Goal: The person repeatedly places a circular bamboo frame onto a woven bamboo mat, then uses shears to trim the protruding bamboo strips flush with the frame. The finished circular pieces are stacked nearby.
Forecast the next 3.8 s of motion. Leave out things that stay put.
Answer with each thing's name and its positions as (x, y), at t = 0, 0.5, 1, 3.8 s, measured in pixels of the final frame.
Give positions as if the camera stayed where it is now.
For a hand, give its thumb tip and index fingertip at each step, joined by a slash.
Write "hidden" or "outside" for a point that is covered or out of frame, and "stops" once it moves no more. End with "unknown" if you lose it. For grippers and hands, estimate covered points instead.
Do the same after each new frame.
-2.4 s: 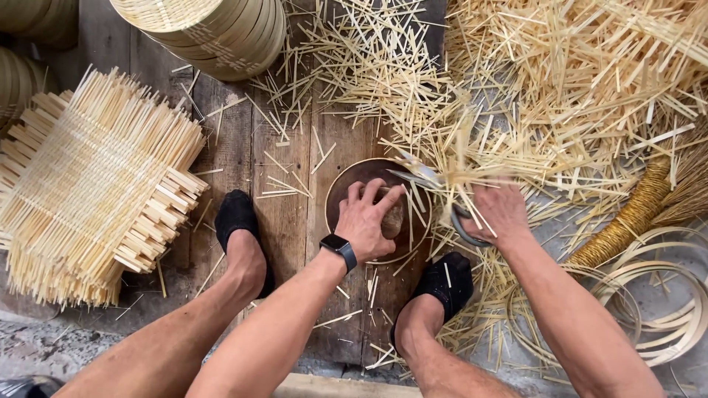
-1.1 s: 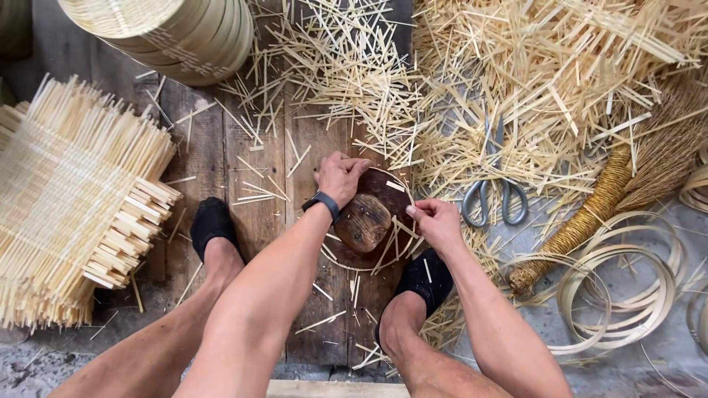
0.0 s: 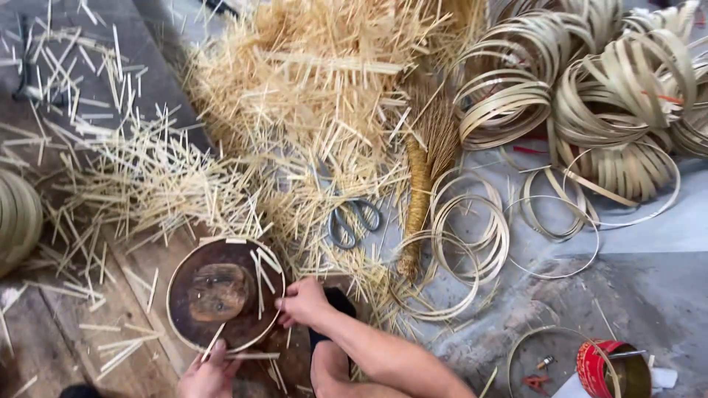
round dark wooden mold with knob: (225, 294) (226, 282) (307, 272) (234, 284)
round woven bamboo tray: (226, 296) (200, 275) (201, 302) hidden
left hand: (220, 343)/(219, 336) (179, 294)/(179, 280) (131, 295)/(136, 308) (214, 315)/(207, 292)
right hand: (277, 302)/(279, 305) (219, 314)/(255, 259) (341, 261)/(313, 261) (270, 275)/(261, 262)

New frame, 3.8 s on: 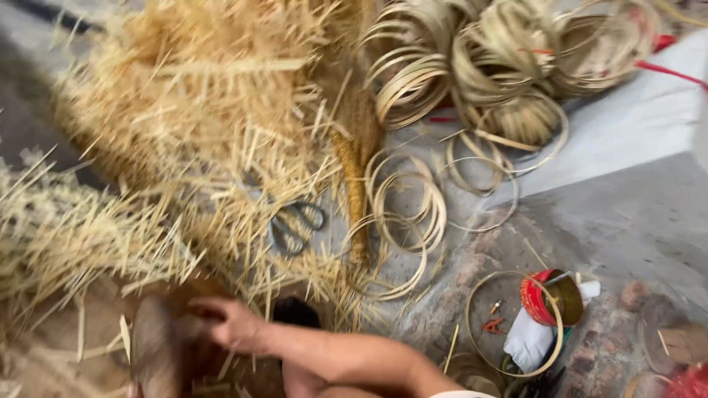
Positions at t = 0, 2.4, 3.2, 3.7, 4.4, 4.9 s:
square woven bamboo mat: hidden (126, 343) (127, 364) (124, 373) (122, 374) (130, 348)
left hand: (149, 391)/(135, 368) outside/(202, 394) (154, 397)/outside outside outside/(146, 353) outside/(172, 348)
right hand: (199, 326)/(190, 316) (225, 313)/(231, 309) (212, 342)/(205, 301) (205, 355)/(202, 309) (204, 355)/(202, 310) (383, 233)/(394, 220)

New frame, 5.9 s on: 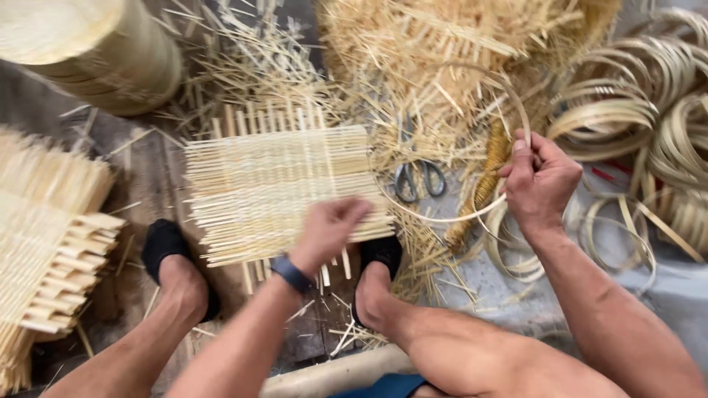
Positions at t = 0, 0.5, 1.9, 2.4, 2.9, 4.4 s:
square woven bamboo mat: (282, 190) (282, 190) (282, 190) (282, 190) (282, 190) (262, 195)
thin bamboo ring: (451, 142) (384, 272) (295, 195) (300, 214) (306, 222) (296, 211)
left hand: (361, 203)/(358, 191) (318, 193)/(344, 192) (226, 182)/(229, 174) (246, 209)/(242, 202) (247, 216)/(247, 211) (278, 167)/(284, 161)
right hand: (520, 144)/(516, 135) (346, 214)/(345, 192) (354, 183)/(358, 175) (348, 199)/(353, 191) (350, 203)/(355, 197) (274, 252)/(269, 214)

